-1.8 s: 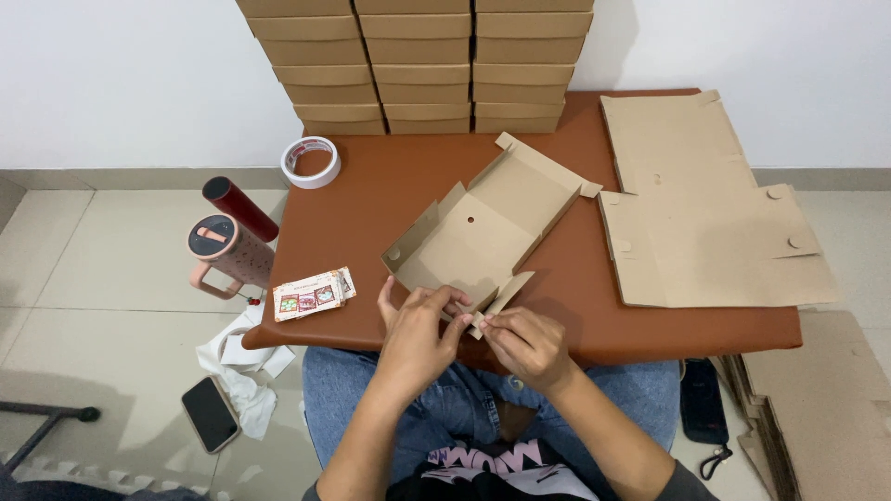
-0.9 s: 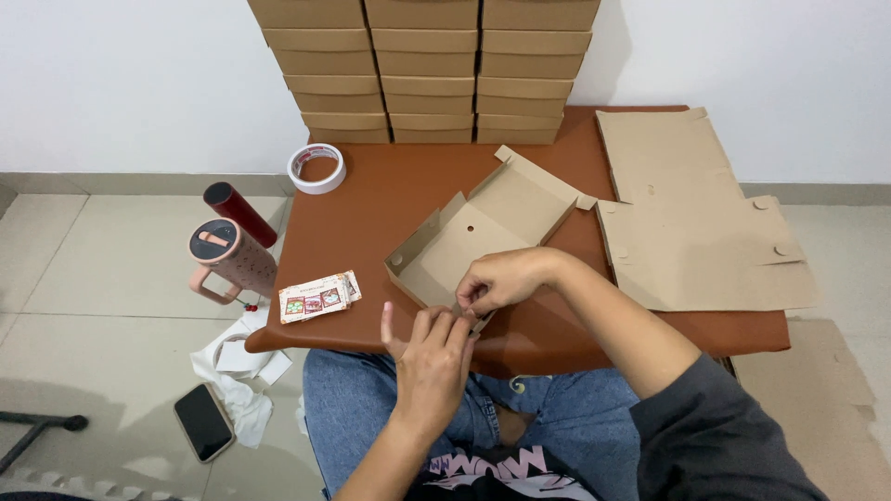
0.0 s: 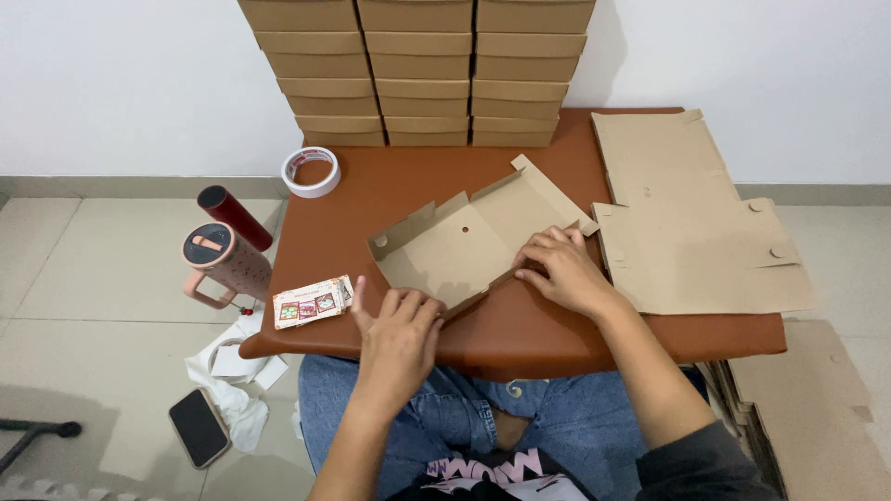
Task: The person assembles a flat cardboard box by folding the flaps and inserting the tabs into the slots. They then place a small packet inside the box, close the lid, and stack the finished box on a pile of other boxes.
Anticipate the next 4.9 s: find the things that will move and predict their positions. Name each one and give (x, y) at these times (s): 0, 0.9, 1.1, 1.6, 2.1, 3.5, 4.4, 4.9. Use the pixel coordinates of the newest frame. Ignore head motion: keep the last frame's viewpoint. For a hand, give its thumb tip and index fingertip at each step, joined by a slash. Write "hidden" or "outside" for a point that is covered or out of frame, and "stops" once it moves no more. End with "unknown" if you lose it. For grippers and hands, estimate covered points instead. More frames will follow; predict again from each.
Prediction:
left hand: (439, 320)/(441, 316) (488, 292)/(486, 304) (487, 297)/(487, 309) (488, 302)/(483, 319) (485, 304)/(480, 325) (476, 297)/(470, 321) (486, 302)/(472, 284) (476, 294)/(473, 288)
right hand: (518, 276)/(518, 268) (496, 283)/(496, 283) (499, 282)/(500, 284) (495, 285)/(495, 287) (483, 289)/(486, 292) (492, 279)/(486, 289) (490, 280)/(483, 288) (490, 273)/(476, 281)

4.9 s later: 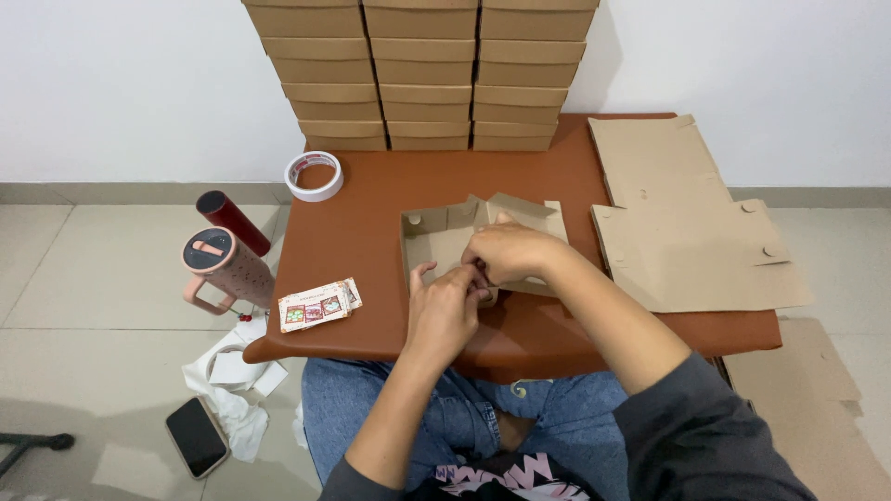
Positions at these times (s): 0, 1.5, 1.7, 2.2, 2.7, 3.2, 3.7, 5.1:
brown cardboard box with hinged lid: (480, 244) (497, 271) (495, 272) (506, 267) (512, 265) (512, 262) (508, 263) (501, 263)
left hand: (483, 296)/(479, 289) (474, 301)/(467, 306) (477, 300)/(473, 302) (506, 303)/(504, 302) (519, 302)/(514, 303) (515, 297)/(513, 296) (509, 294)/(508, 297) (503, 310)/(518, 277)
right hand: (496, 275)/(483, 282) (534, 345)/(519, 339) (529, 351)/(515, 346) (519, 324)/(522, 335) (522, 320)/(524, 334) (522, 311)/(526, 323) (519, 313)/(524, 324) (515, 300)/(514, 301)

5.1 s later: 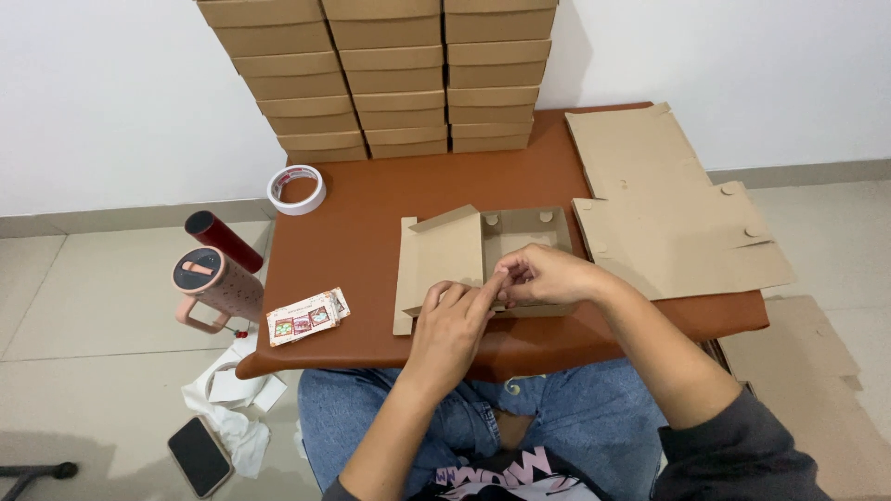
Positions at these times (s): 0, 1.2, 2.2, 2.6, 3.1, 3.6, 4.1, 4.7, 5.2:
brown cardboard box with hinged lid: (484, 263) (493, 266) (488, 273) (484, 284) (507, 298) (508, 293) (505, 292) (504, 283) (506, 284)
left hand: (489, 310)/(501, 276) (513, 306)/(514, 267) (425, 358)/(429, 350) (463, 373)/(458, 371) (450, 356)/(445, 355) (446, 343)/(444, 345) (459, 346)/(452, 341) (466, 354)/(469, 351) (470, 356)/(472, 352)
right hand: (501, 299)/(501, 300) (526, 306)/(522, 306) (461, 337)/(460, 340) (473, 352)/(470, 353) (470, 365)/(465, 372) (465, 361)/(466, 369) (467, 353)/(465, 360) (471, 336)/(455, 331) (473, 344)/(466, 352)

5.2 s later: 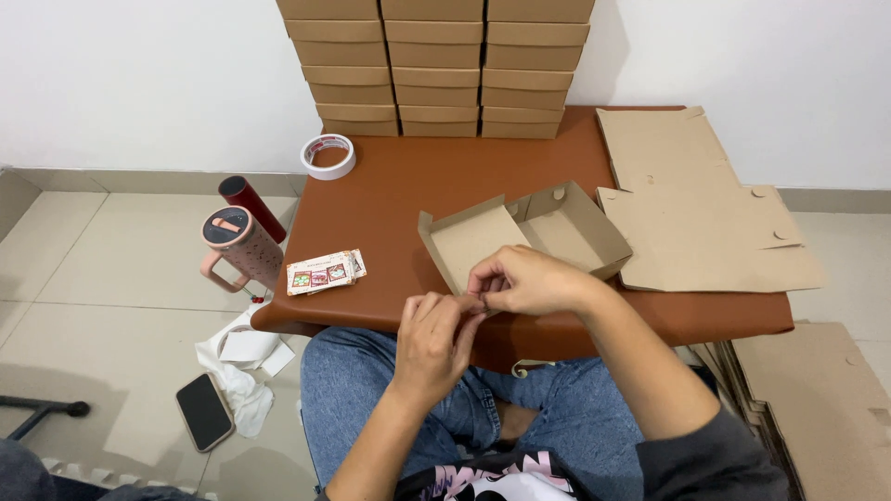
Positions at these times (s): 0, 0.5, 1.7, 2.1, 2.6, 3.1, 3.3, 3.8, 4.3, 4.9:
brown cardboard box with hinged lid: (523, 245) (505, 265) (518, 246) (501, 250) (495, 247) (495, 248) (493, 248) (493, 247) (501, 248) (480, 245)
left hand: (481, 313)/(483, 307) (478, 366)/(468, 314) (552, 309)/(534, 302) (547, 312)/(544, 319) (551, 309)/(548, 319) (554, 312)/(552, 325) (547, 322)/(547, 332) (549, 313)/(548, 326) (558, 322)/(554, 315) (547, 297)/(545, 284)
right hand: (484, 305)/(476, 312) (529, 346)/(517, 348) (576, 323)/(576, 317) (587, 312)/(576, 310) (561, 312)/(555, 298) (562, 310)/(557, 308) (559, 312)/(555, 312) (567, 307)/(558, 310) (571, 319)/(547, 293) (556, 319)/(555, 307)

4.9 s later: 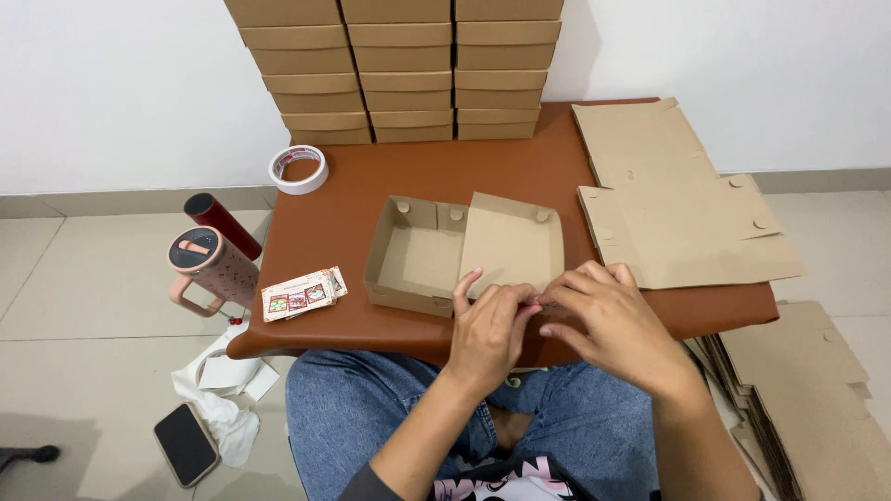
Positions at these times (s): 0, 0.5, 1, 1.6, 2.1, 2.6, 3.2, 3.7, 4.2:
brown cardboard box with hinged lid: (464, 255) (481, 239) (464, 245) (464, 233) stops
small white printed packet: (298, 295) (298, 295) (298, 295) (293, 293) (298, 294) (325, 302) (463, 252) (461, 258) (456, 254)
left hand: (537, 307)/(534, 295) (451, 335)/(450, 326) (437, 297)/(446, 296) (286, 328)/(275, 297) (270, 308)/(239, 273) (312, 320)/(323, 302) (434, 247)/(436, 234) (431, 246)/(439, 242) (410, 185)/(397, 195)
right hand: (548, 328)/(545, 316) (590, 196)/(575, 195) (515, 305)/(511, 302) (323, 320)/(308, 292) (323, 295)/(325, 298) (326, 329)/(313, 314) (493, 253)/(488, 244) (492, 254)/(484, 246) (508, 185)/(517, 187)

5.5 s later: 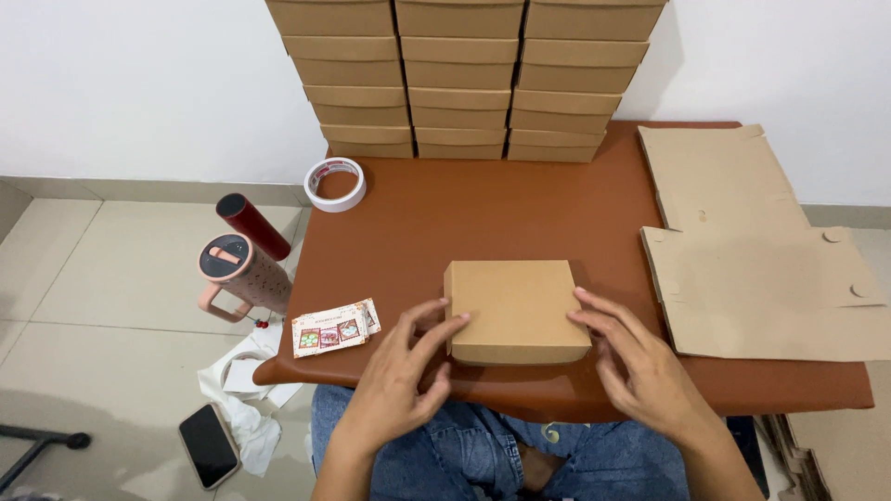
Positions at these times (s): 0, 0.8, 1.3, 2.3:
brown cardboard box with hinged lid: (515, 310) (518, 306) (514, 101) outside
left hand: (444, 369)/(465, 316) (463, 359)/(465, 327) (427, 159)/(429, 85) outside
right hand: (604, 349)/(569, 313) (564, 371)/(572, 331) (580, 179)/(598, 116) outside

